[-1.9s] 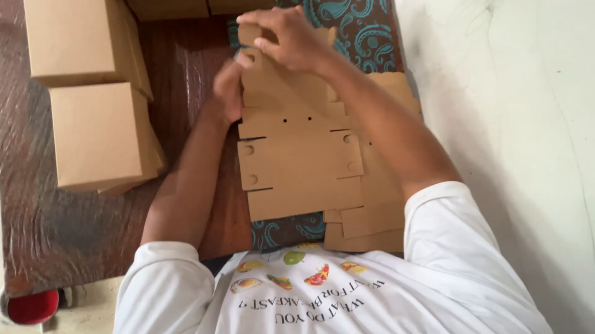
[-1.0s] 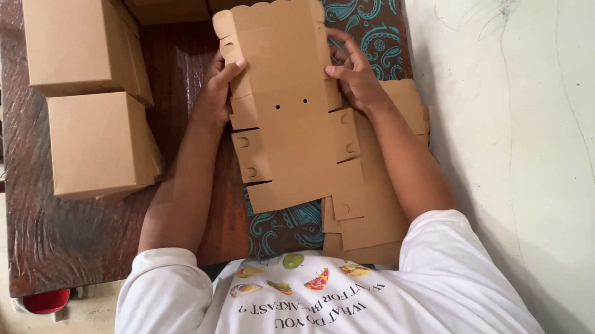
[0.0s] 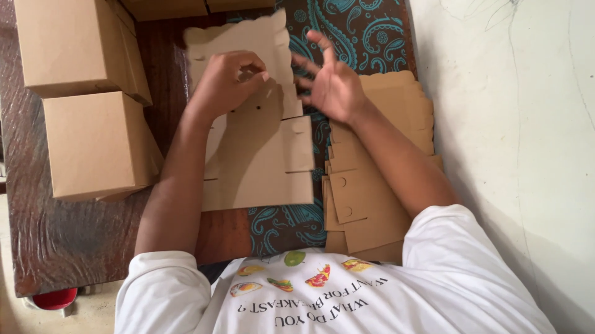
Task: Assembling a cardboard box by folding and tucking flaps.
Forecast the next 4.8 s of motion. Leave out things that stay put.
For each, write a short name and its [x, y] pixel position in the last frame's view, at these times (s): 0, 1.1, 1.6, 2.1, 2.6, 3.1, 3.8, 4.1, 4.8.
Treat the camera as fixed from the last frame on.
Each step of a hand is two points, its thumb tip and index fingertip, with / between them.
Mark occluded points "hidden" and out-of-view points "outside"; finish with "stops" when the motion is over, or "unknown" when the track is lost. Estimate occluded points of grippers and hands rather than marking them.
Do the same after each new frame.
brown die-cut cardboard box blank: [249, 116] [281, 132] stops
left hand: [264, 74]/[266, 77] [260, 78]/[253, 61] [267, 83]/[257, 56] [270, 82]/[234, 36] [268, 81]/[251, 48] [265, 76]/[267, 48] [225, 69]/[237, 66] [240, 80]/[249, 62] [254, 80]/[241, 73]
right hand: [336, 65]/[311, 37] [309, 103]/[322, 100] [301, 58]/[311, 21] [302, 51]/[309, 20] [312, 52]/[299, 25] [297, 49]/[286, 51] [291, 64]/[288, 63] [293, 70]/[285, 64] [292, 74]/[290, 64]

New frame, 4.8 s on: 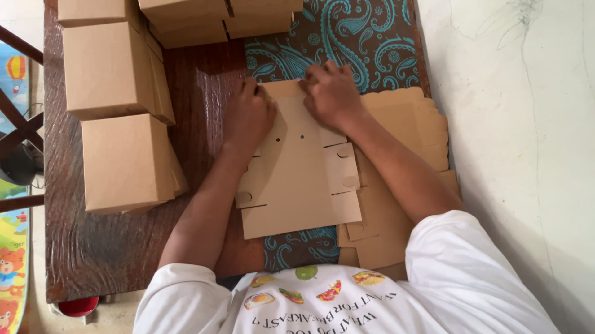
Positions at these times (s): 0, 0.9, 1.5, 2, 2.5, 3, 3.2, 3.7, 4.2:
brown die-cut cardboard box blank: [291, 147] [294, 130] [292, 138] [294, 146] [295, 149] [293, 150] [291, 151] [294, 153] [290, 132]
left hand: [269, 101]/[257, 95] [312, 141]/[307, 105] [306, 157]/[303, 130] [326, 188]/[310, 189] [297, 139]/[280, 103] [263, 135]/[247, 124] [282, 164]/[282, 106] [285, 153]/[287, 98] [305, 164]/[310, 133]
right hand: [305, 95]/[303, 85] [325, 58]/[320, 52] [346, 64]/[310, 96] [305, 121]/[301, 118] [302, 113]/[293, 108] [324, 108]/[321, 105] [326, 109]/[320, 103] [344, 72]/[330, 60] [358, 47]/[343, 34]

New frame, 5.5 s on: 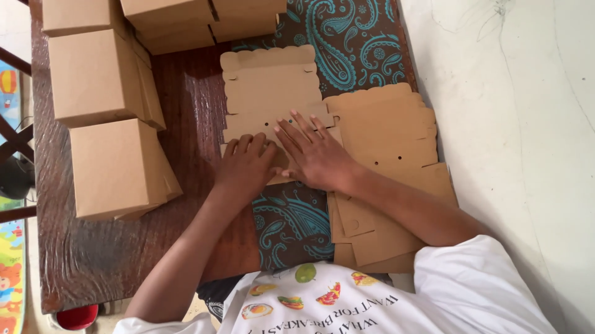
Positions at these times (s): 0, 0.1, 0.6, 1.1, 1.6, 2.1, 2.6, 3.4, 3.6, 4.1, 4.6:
brown die-cut cardboard box blank: [279, 124] [276, 123] [279, 124] [286, 128] [287, 127] [285, 128] [284, 129] [289, 130] [289, 132] [297, 163] [297, 171]
left hand: [275, 170]/[272, 147] [274, 170]/[270, 146] [262, 188]/[258, 155] [244, 164]/[211, 130] [252, 131]/[246, 117] [282, 166]/[269, 126] [268, 172]/[259, 125] [258, 179]/[245, 119] [258, 179]/[239, 120] [190, 211]/[229, 160] [320, 169]/[318, 132]
right hand: [281, 175]/[275, 130] [285, 173]/[279, 133] [328, 180]/[323, 148] [326, 139]/[333, 128] [321, 108]/[326, 79] [284, 169]/[289, 125] [305, 167]/[297, 121] [298, 142]/[290, 84] [293, 147]/[281, 86] [339, 213]/[326, 197] [320, 88]/[327, 60]

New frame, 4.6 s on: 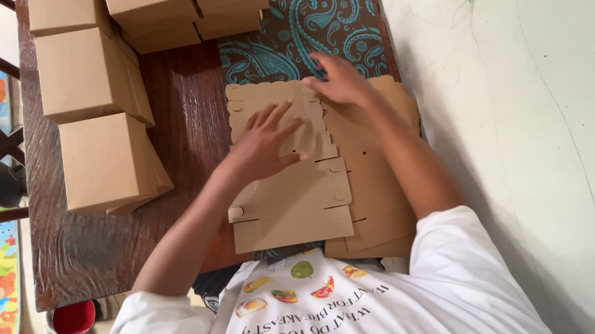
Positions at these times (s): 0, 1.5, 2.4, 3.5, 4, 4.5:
left hand: [306, 157]/[303, 122] [293, 113]/[300, 89] [296, 110]/[300, 89] [301, 114]/[299, 88] [300, 111]/[300, 92] [291, 103]/[294, 93]
right hand: [304, 80]/[310, 53] [316, 83]/[319, 74] [303, 91]/[295, 82] [301, 87]/[303, 79] [302, 87]/[302, 80] [306, 91]/[303, 83]

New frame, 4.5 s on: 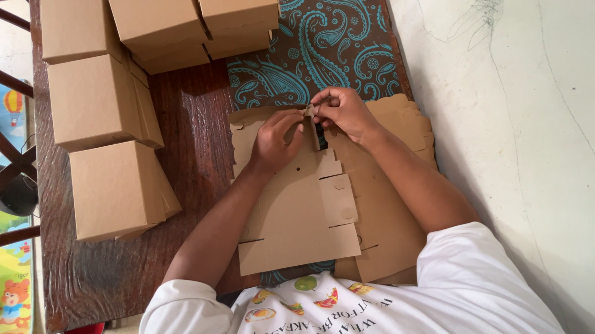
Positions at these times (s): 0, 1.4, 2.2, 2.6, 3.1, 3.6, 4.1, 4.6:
left hand: [299, 125]/[302, 116] [295, 126]/[302, 125] [235, 119]/[235, 112] [245, 130]/[242, 128] [234, 125]/[236, 121] [234, 125]/[240, 116] [238, 122]/[236, 116] [240, 122]/[235, 116]
right hand: [315, 112]/[312, 104] [311, 113]/[308, 105] [315, 112]/[304, 90] [268, 150]/[252, 124] [256, 137]/[249, 123] [254, 141]/[247, 128] [254, 140]/[241, 113] [251, 140]/[239, 123]

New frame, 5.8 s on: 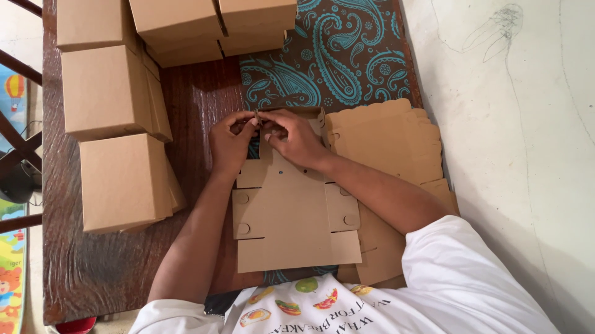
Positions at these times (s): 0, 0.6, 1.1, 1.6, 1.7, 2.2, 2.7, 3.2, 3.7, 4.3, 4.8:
brown die-cut cardboard box blank: [294, 180] [294, 180] [294, 180] [293, 180] [293, 181] [287, 180] [279, 132] [274, 114] stops
left hand: [253, 121]/[253, 114] [255, 119]/[255, 111] [257, 121]/[257, 111] [263, 126]/[257, 115] [265, 131]/[257, 115] [246, 145]/[248, 117] [227, 102]/[229, 86] [225, 78]/[222, 57] [315, 144]/[311, 121] [300, 130]/[298, 102] [298, 132]/[304, 120]
right hand: [267, 135]/[258, 113] [267, 134]/[258, 115] [265, 137]/[256, 110] [270, 140]/[262, 107] [269, 140]/[263, 104] [306, 95]/[297, 69] [339, 92]/[336, 79] [332, 96]/[328, 91] [322, 104]/[321, 80] [309, 126]/[314, 127] [320, 110]/[317, 89]

